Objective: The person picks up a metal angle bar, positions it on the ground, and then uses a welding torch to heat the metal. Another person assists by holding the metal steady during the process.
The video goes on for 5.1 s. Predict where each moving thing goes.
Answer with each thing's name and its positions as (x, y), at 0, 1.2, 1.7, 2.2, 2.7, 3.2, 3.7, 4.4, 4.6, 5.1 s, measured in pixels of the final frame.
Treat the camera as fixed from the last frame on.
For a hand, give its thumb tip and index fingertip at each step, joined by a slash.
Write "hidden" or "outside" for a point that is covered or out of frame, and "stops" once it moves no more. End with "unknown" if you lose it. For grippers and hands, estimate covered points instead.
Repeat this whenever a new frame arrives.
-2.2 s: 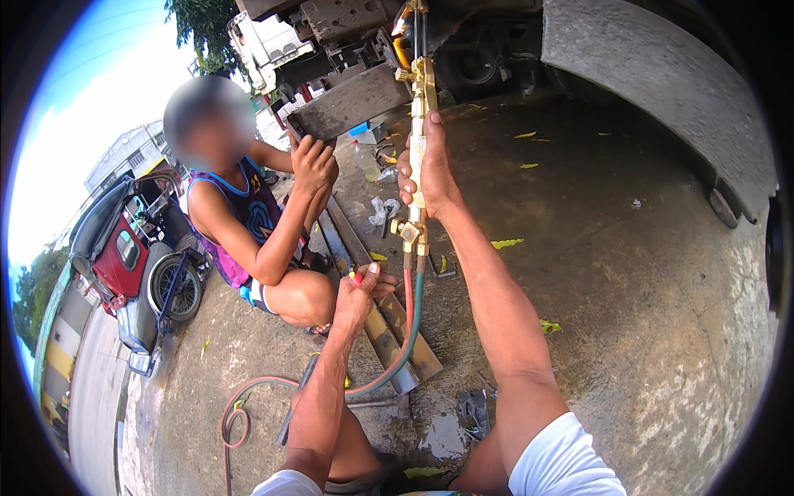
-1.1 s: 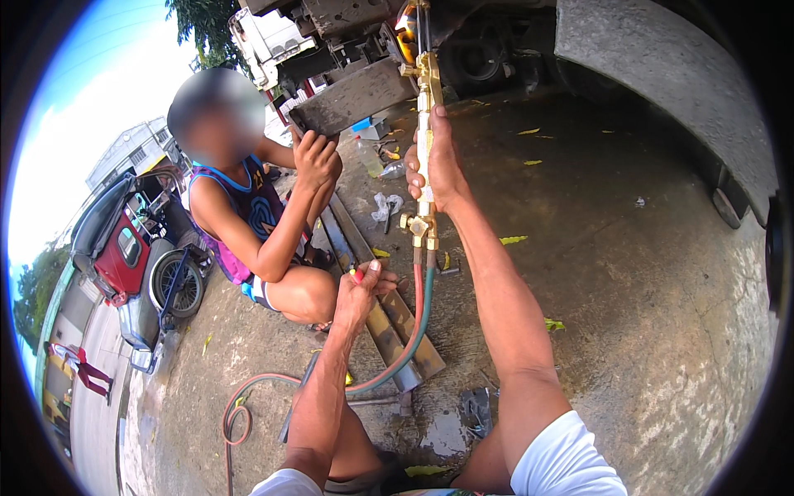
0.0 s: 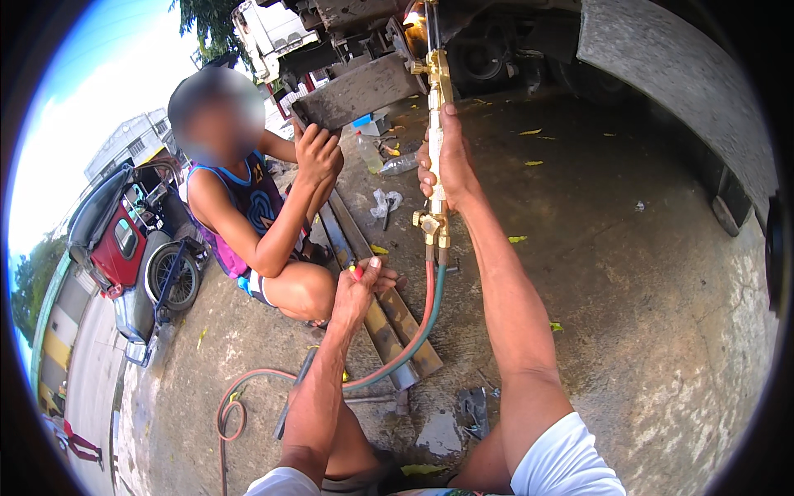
brass gas cutting torch with hoses: (435, 129) (441, 134) (443, 137) (445, 140) (446, 141) (444, 140) (447, 139) stops
right hand: (452, 104)/(427, 139) (455, 109)/(433, 144) (457, 112)/(436, 149) (459, 115)/(438, 151) (460, 117)/(438, 154) (460, 114)/(436, 151) (462, 114)/(439, 150) stops

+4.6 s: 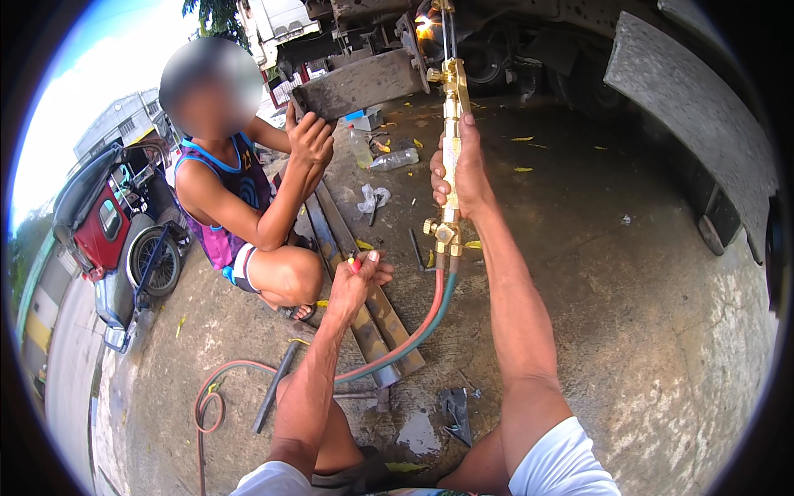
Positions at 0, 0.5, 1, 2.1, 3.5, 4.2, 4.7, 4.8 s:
brass gas cutting torch with hoses: (452, 138) (450, 134) (449, 131) (451, 128) hidden (453, 129) (439, 124) (429, 125)

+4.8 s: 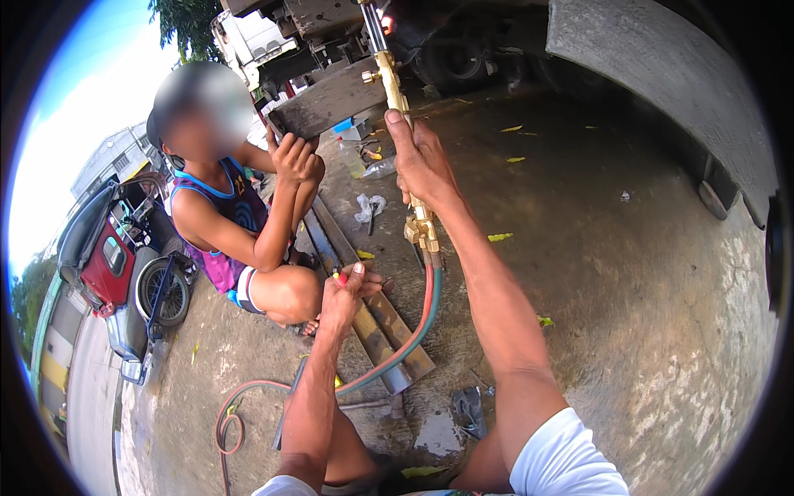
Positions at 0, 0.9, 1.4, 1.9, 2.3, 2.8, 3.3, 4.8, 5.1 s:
brass gas cutting torch with hoses: (402, 129) (401, 131) (421, 129) (430, 133) (431, 134) (433, 133) (432, 137) (438, 126) (438, 126)
right hand: (390, 111)/(395, 140) (385, 115)/(392, 135) (417, 114)/(414, 151) (441, 112)/(425, 150) (442, 114)/(426, 152) (444, 113)/(427, 149) (443, 116)/(424, 153) (459, 112)/(435, 147) unknown

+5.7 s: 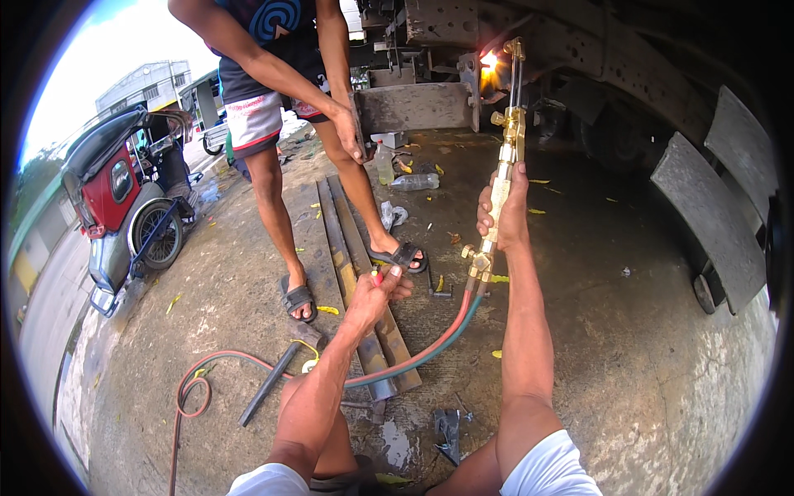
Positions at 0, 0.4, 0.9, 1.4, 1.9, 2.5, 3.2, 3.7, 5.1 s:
brass gas cutting torch with hoses: (506, 171) (505, 171) (509, 170) (531, 168) (544, 202) (535, 226) (534, 235) (538, 235) (496, 170)
small pink-red lighter: (378, 278) (378, 278) (379, 277) (391, 273) (417, 281) (463, 304) (465, 307) (470, 305) (424, 261)
left hand: (397, 267)/(405, 275) (397, 267)/(405, 276) (397, 266)/(405, 275) (407, 261)/(418, 270) (435, 276)/(440, 282) (485, 302)/(488, 320) (489, 306)/(487, 320) (492, 306)/(495, 317) (451, 252)/(462, 258)

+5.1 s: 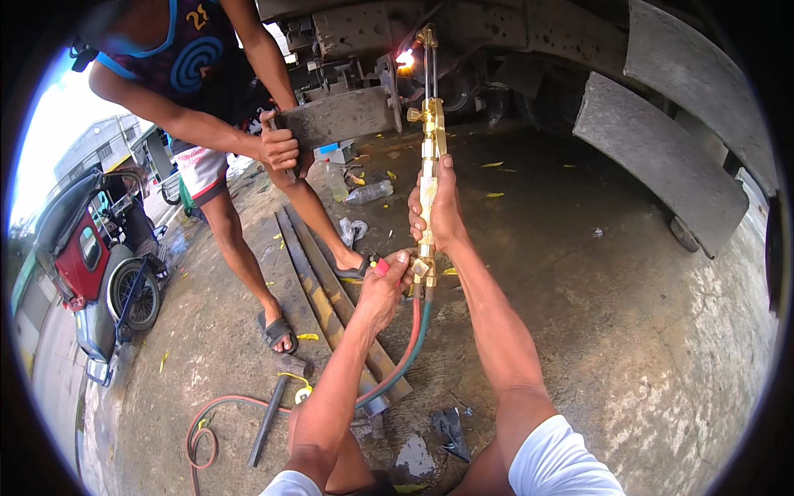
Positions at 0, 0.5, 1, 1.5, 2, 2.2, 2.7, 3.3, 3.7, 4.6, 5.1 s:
brass gas cutting torch with hoses: (431, 159) (429, 153) (429, 153) (411, 147) (392, 147) (396, 147) stops
left hand: (403, 251)/(417, 254) (403, 245)/(417, 247) (402, 245)/(416, 246) (396, 243)/(410, 249) (388, 250)/(398, 248) (392, 251)/(401, 247) (391, 255)/(401, 248) (394, 253)/(404, 247) (397, 255)/(407, 249) stops
right hand: (450, 156)/(420, 191) (449, 150)/(419, 185) (449, 150)/(419, 185) (417, 147)/(405, 176) (383, 149)/(387, 156) (386, 149)/(390, 159) (384, 151)/(390, 168) (383, 151)/(391, 169) (384, 153)/(393, 170) (387, 156)/(396, 173) (388, 157)/(399, 178)

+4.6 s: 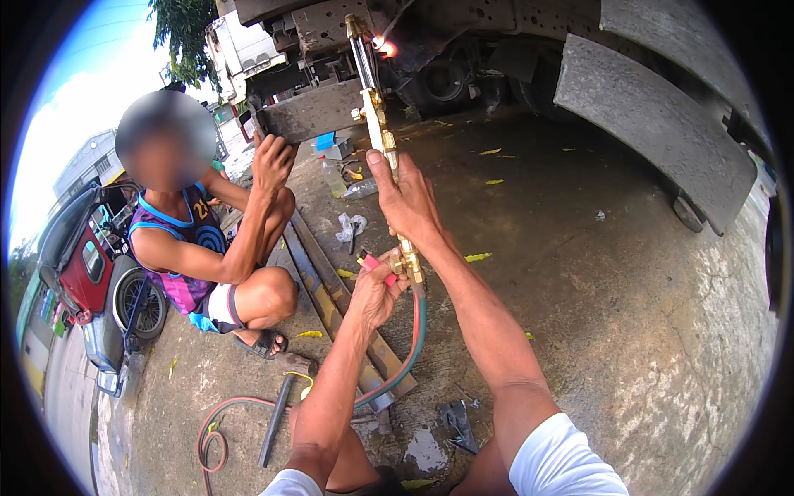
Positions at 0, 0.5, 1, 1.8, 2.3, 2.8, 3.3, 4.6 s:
brass gas cutting torch with hoses: (383, 149) (384, 148) (385, 149) (402, 140) (428, 144) (432, 140) (419, 140) (398, 141)
small pink-red lighter: (375, 265) (375, 265) (377, 267) (382, 270) (326, 148) (329, 94) (346, 116) (378, 298)
left hand: (395, 258)/(404, 251) (394, 257)/(404, 250) (396, 258)/(404, 250) (398, 253)/(414, 252) (319, 154)/(306, 128) (328, 110)/(297, 103) (341, 145)/(330, 144) (387, 313)/(400, 300)
right hand: (371, 155)/(384, 171) (372, 155)/(387, 176) (375, 155)/(387, 174) (400, 155)/(401, 182) (426, 160)/(423, 184) (433, 158)/(429, 184) (420, 156)/(415, 181) (392, 153)/(400, 176)

